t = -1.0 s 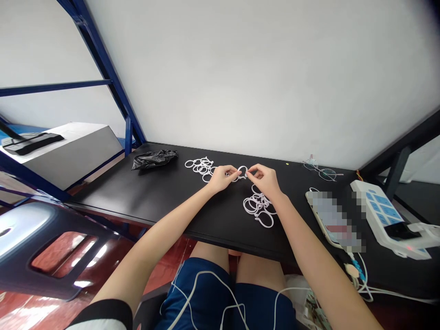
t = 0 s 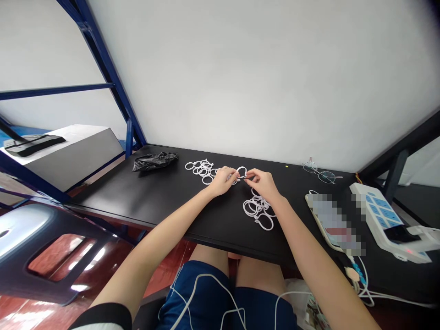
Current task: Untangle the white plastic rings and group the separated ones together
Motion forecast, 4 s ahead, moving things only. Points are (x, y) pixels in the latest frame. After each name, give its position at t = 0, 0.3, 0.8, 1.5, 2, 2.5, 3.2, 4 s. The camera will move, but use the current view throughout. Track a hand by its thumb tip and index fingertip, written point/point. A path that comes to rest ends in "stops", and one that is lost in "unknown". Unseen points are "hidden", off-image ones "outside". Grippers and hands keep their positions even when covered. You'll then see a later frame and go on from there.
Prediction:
white plastic ring: (241, 172) (241, 173) (240, 175) (238, 178) (238, 178) (237, 179) stops
left hand: (238, 173)/(240, 178) (238, 173)/(240, 179) (242, 181)/(242, 169) (240, 183)/(242, 174) (240, 183)/(241, 174) unknown
right hand: (246, 180)/(246, 176) (246, 180)/(246, 178) (246, 180)/(244, 180) (243, 181)/(244, 180) (242, 181)/(244, 181) (242, 182)/(244, 183) (252, 174)/(252, 176) (257, 185)/(251, 181)

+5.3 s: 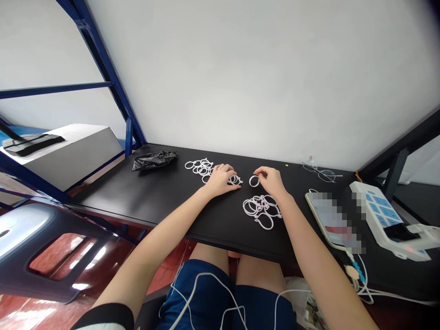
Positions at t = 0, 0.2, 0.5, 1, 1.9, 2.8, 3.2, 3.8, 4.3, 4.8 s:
white plastic ring: (254, 182) (255, 182) (253, 183) (249, 180) (241, 175) stops
left hand: (240, 186)/(237, 177) (238, 183)/(237, 174) (234, 177)/(238, 170) (243, 180)/(241, 173) (232, 178)/(230, 182) (237, 172)/(229, 179) (239, 173)/(231, 180) (240, 175)/(239, 176) (243, 180)/(241, 178) (244, 179)/(244, 172)
right hand: (261, 174)/(253, 175) (260, 174)/(253, 174) (258, 175)/(253, 174) (254, 173)/(251, 171) (243, 179)/(243, 173) (239, 183)/(240, 181) (248, 171)/(246, 171) (248, 169)/(248, 169) (248, 169)/(248, 170) (246, 173)/(245, 171)

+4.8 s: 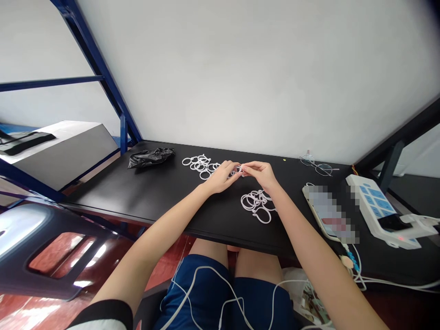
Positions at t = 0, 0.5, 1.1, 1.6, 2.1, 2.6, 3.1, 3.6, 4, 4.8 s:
white plastic ring: hidden hidden hidden (249, 200) (249, 200) (250, 192) (252, 182) (252, 169) (245, 177) (238, 171)
left hand: (241, 174)/(242, 168) (241, 174)/(242, 168) (241, 175)/(242, 169) (242, 175)/(242, 170) (237, 183)/(238, 176) (233, 181)/(238, 176) (238, 183)/(239, 177) (240, 181)/(241, 175) (246, 185)/(245, 170) (239, 177)/(235, 169)
right hand: (243, 168)/(242, 166) (243, 170)/(243, 168) (243, 171)/(243, 170) (244, 170)/(244, 170) (256, 200)/(248, 191) (248, 192)/(247, 186) (248, 178)/(248, 177) (249, 165)/(246, 166) (242, 173)/(238, 174) (243, 172)/(244, 171)

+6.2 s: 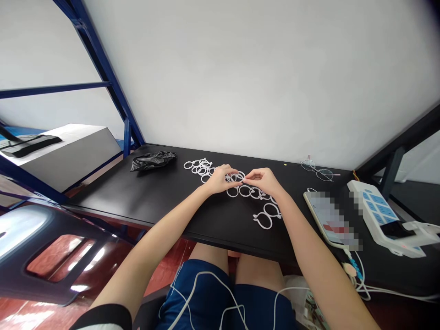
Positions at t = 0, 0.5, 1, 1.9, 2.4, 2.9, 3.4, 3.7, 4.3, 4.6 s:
white plastic ring: (245, 191) (245, 191) (245, 191) (244, 190) (244, 188) (243, 179) (242, 176) (242, 176) (238, 179) (238, 179)
left hand: (242, 185)/(239, 175) (241, 185)/(239, 175) (239, 182)/(237, 176) (236, 184)/(236, 177) (237, 183)/(238, 178) (248, 188)/(246, 176) (245, 182)/(242, 176) (246, 181)/(243, 177) (238, 179)/(236, 186) (235, 179)/(234, 186)
right hand: (242, 181)/(245, 181) (242, 181)/(245, 182) (242, 184)/(243, 181) (245, 189)/(244, 185) (248, 186)/(243, 184) (245, 175)/(246, 173) (248, 167)/(247, 175) (247, 169)/(251, 183) (239, 177)/(239, 190) (237, 179)/(237, 192)

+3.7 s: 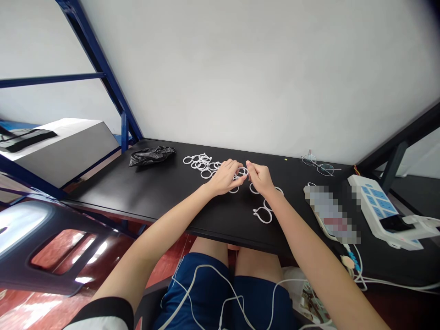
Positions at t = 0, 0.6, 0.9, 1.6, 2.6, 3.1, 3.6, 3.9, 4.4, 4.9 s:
white plastic ring: (255, 188) hidden hidden hidden (255, 187) (255, 184) (256, 175) (259, 172) (246, 176) (246, 176)
left hand: (246, 176)/(244, 172) (238, 174)/(236, 181) (235, 173)/(234, 181) (235, 172)/(234, 181) (243, 175)/(234, 172) (242, 177)/(235, 171) (243, 178)/(236, 171) (244, 175)/(240, 168) (249, 182)/(244, 175) (248, 182)/(242, 178)
right hand: (247, 163)/(251, 178) (239, 172)/(238, 184) (237, 174)/(237, 187) (236, 173)/(240, 188) (252, 186)/(249, 181) (252, 184)/(250, 178) (255, 174)/(260, 167) (255, 167)/(264, 163) (243, 172)/(248, 171) (243, 170)/(247, 170)

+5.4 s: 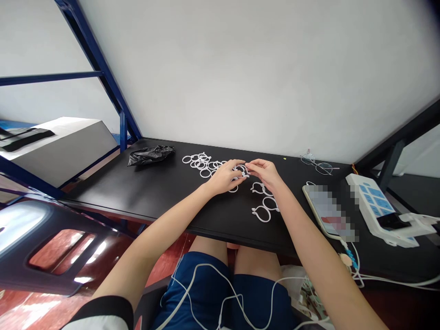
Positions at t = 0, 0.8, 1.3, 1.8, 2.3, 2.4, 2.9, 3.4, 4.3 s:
left hand: (245, 178)/(241, 180) (248, 184)/(242, 175) (246, 180)/(242, 173) (246, 178)/(243, 171) (243, 175)/(241, 167) (243, 174)/(241, 167) (240, 175)/(239, 173) stops
right hand: (246, 164)/(249, 165) (244, 161)/(248, 172) (242, 173)/(244, 174) (241, 170)/(245, 170) (241, 164)/(248, 171) (240, 163)/(249, 175) (239, 164)/(251, 176) (237, 163)/(250, 177) (253, 169)/(260, 173)

